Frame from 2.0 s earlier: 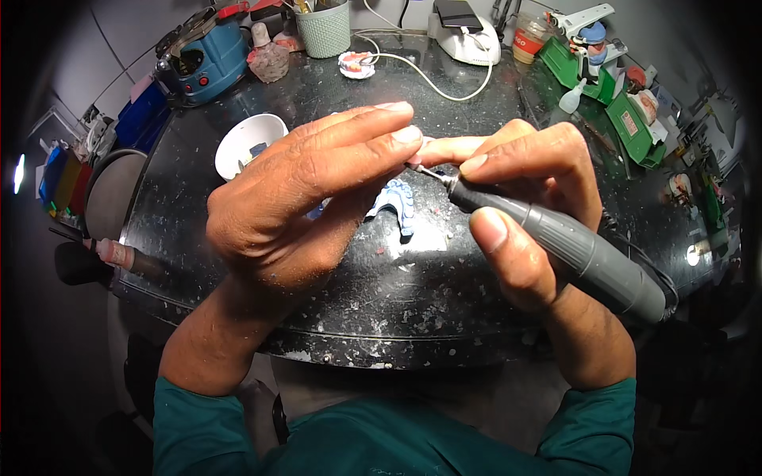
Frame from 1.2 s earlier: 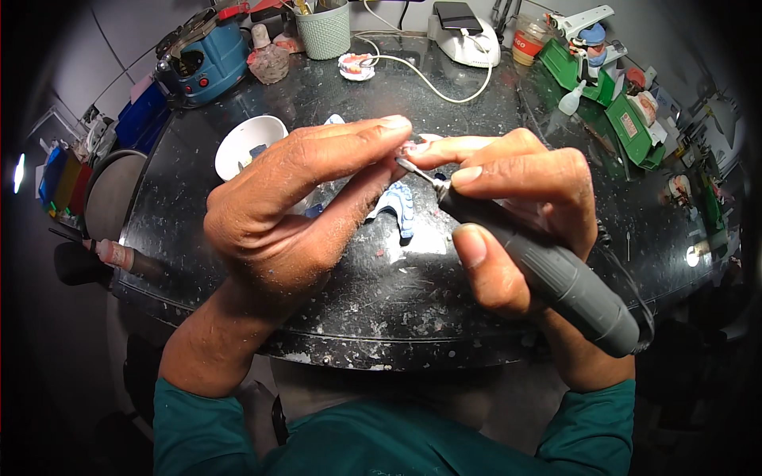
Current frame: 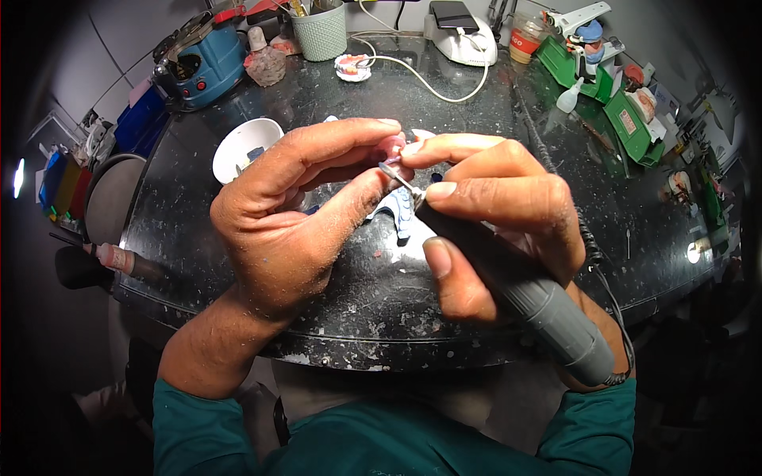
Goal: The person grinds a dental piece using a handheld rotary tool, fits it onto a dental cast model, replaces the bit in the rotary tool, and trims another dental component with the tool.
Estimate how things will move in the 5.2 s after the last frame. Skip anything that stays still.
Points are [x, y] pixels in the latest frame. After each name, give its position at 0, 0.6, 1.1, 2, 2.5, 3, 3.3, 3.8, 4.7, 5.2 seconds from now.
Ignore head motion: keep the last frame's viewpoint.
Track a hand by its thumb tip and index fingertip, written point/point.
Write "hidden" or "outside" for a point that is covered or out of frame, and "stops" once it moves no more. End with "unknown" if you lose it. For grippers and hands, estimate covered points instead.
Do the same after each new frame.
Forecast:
gray handheld rotary tool: [517, 280] [515, 277] [514, 276] [517, 279] [521, 278] [533, 224] [513, 224] [532, 224] [558, 242] [534, 242]
small pink partial denture: [391, 149] [393, 160] [393, 165] [384, 168] [385, 173] [370, 127] [404, 152] [409, 153] [384, 164] [394, 154]
left hand: [376, 182]/[376, 128] [393, 197]/[390, 126] [394, 197]/[380, 125] [387, 199]/[373, 133] [389, 203]/[375, 144] [371, 138]/[370, 99] [367, 133]/[391, 128] [379, 143]/[386, 156] [393, 193]/[375, 149] [399, 205]/[393, 136]
right hand: [432, 235]/[453, 189] [431, 234]/[456, 184] [432, 233]/[456, 187] [438, 238]/[458, 191] [440, 241]/[458, 192] [453, 165]/[471, 116] [420, 187]/[458, 134] [438, 167]/[464, 110] [485, 232]/[495, 137] [448, 185]/[476, 144]

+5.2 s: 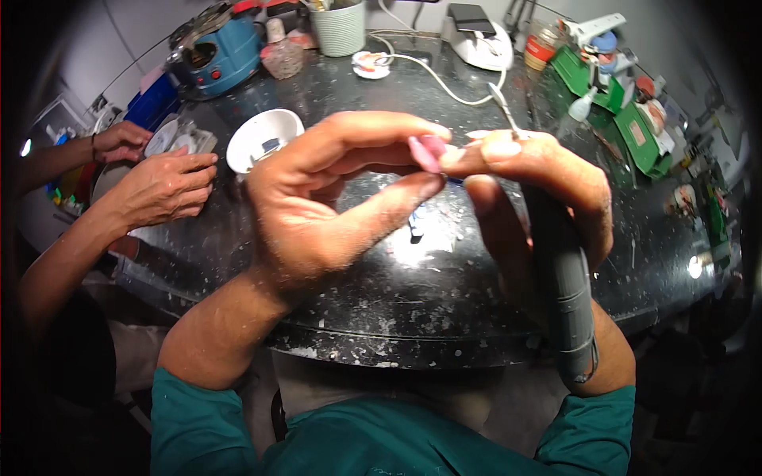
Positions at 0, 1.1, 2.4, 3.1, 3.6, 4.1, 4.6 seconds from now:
gray handheld rotary tool: [557, 244] [567, 252] [561, 258] stops
small pink partial denture: [426, 152] [429, 143] [415, 170] stops
left hand: [426, 202]/[426, 135] [425, 179]/[427, 116] [407, 184]/[430, 145] [407, 186]/[430, 151] [406, 187]/[428, 150] [403, 183]/[424, 148] [403, 179]/[424, 147]
right hand: [477, 185]/[510, 148] [523, 250]/[514, 150] [481, 223]/[498, 165] [481, 226]/[497, 173] [480, 230]/[497, 171] [482, 227]/[495, 170] [478, 230]/[490, 169]

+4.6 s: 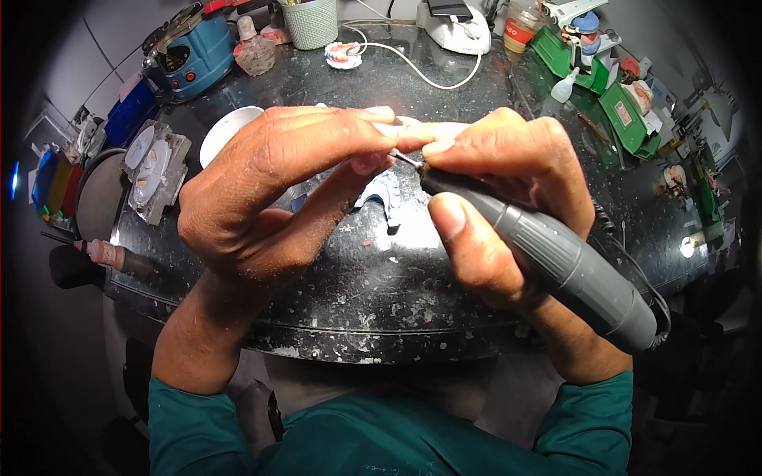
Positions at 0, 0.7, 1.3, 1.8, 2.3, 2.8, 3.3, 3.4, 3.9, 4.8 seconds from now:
gray handheld rotary tool: [539, 246] [533, 253] [533, 253] [534, 250] [541, 243] [560, 245] [557, 237] stops
left hand: [362, 168]/[376, 131] [362, 168]/[368, 132] [356, 167]/[363, 133] [357, 167]/[361, 132] [360, 169]/[357, 130] [369, 187]/[363, 126] [364, 194]/[360, 132] [366, 197]/[360, 131] [366, 196]/[361, 131] [361, 185]/[360, 120]
right hand: [443, 217]/[451, 149] [437, 218]/[447, 153] [438, 212]/[448, 153] [436, 214]/[447, 154] [439, 224]/[457, 153] [458, 248]/[482, 166] [462, 236]/[476, 165] [461, 240]/[473, 165] [461, 235]/[474, 164] [468, 235]/[481, 161]

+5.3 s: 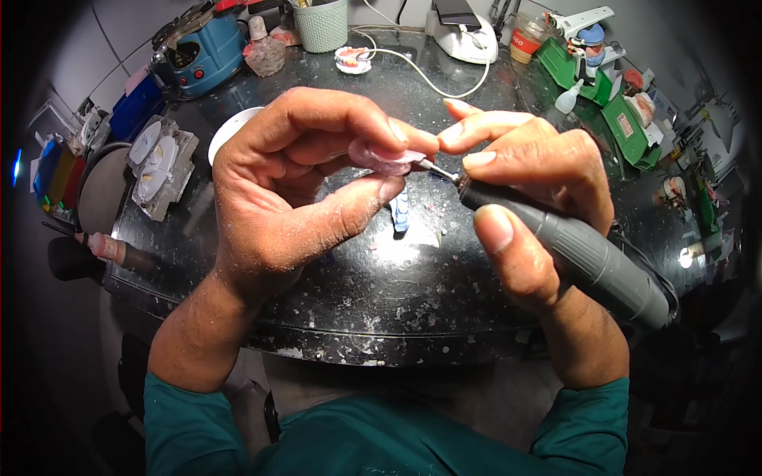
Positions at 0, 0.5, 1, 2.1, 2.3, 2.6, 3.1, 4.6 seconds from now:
left hand: [377, 193]/[379, 127] [377, 188]/[385, 132] [377, 187]/[389, 135] [377, 182]/[390, 132] [375, 178]/[387, 133] [377, 166]/[390, 132] [378, 170]/[391, 128] [380, 172]/[393, 133]
right hand: [474, 236]/[493, 167] [471, 239]/[483, 172] [471, 232]/[478, 172] [469, 221]/[474, 160] [469, 224]/[475, 164] [470, 214]/[474, 153] [461, 208]/[469, 148] [462, 205]/[468, 150]

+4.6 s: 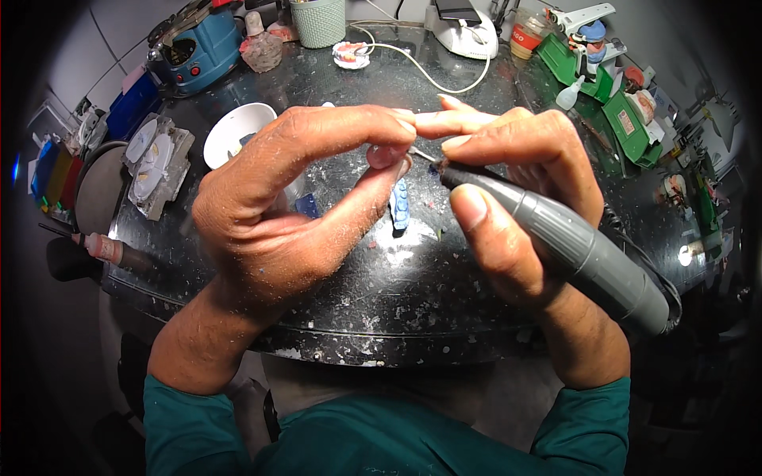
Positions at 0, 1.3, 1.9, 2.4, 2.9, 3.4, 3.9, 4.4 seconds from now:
gray handheld rotary tool: [555, 236] [563, 234] [570, 244] [551, 255] [545, 251] [574, 214] [534, 225] [543, 223]
small pink partial denture: [387, 155] [387, 145] [385, 132] [389, 146] [387, 164] [403, 125] [403, 139] [402, 141]
left hand: [376, 169]/[390, 128] [372, 168]/[384, 121] [377, 168]/[384, 104] [381, 173]/[394, 117] [366, 176]/[390, 140] [388, 166]/[403, 106] [397, 181]/[395, 99] [407, 174]/[406, 107]
right hand: [462, 203]/[468, 145] [472, 225]/[474, 151] [482, 224]/[493, 150] [454, 236]/[480, 165] [442, 241]/[470, 167] [498, 156]/[503, 77] [431, 167]/[473, 109] [446, 167]/[474, 93]

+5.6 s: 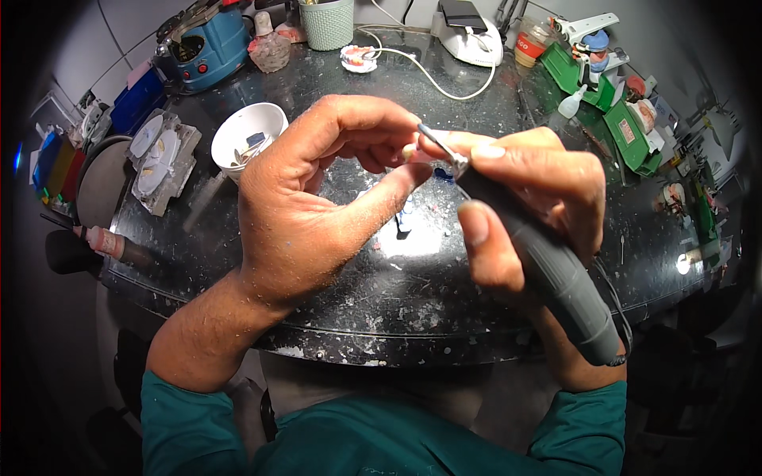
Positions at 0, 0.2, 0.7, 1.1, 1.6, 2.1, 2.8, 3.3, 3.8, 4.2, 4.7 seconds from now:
gray handheld rotary tool: [539, 248] [549, 238] [551, 242] [548, 249] [556, 245] [557, 251] [544, 229] [564, 260] [578, 233] stops
small pink partial denture: [419, 150] [406, 143] [408, 138] [406, 140] [403, 133] [405, 155] [433, 155] [410, 126] [418, 136] stops
left hand: [403, 175]/[406, 114] [403, 166]/[397, 93] [395, 161]/[389, 91] [380, 163]/[389, 88] [386, 160]/[395, 88] [399, 180]/[405, 135] [422, 199]/[434, 136] [393, 161]/[411, 110] [374, 150]/[420, 135] [371, 152]/[416, 140] [368, 149]/[415, 143]
right hand: [467, 214]/[510, 152] [474, 192]/[503, 143] [480, 200]/[504, 149] [463, 214]/[484, 160] [478, 211]/[496, 155] [476, 218]/[507, 154] [437, 186]/[482, 128] [483, 224]/[520, 169] [495, 195]/[509, 144] [492, 188]/[506, 141] [492, 186]/[505, 140]

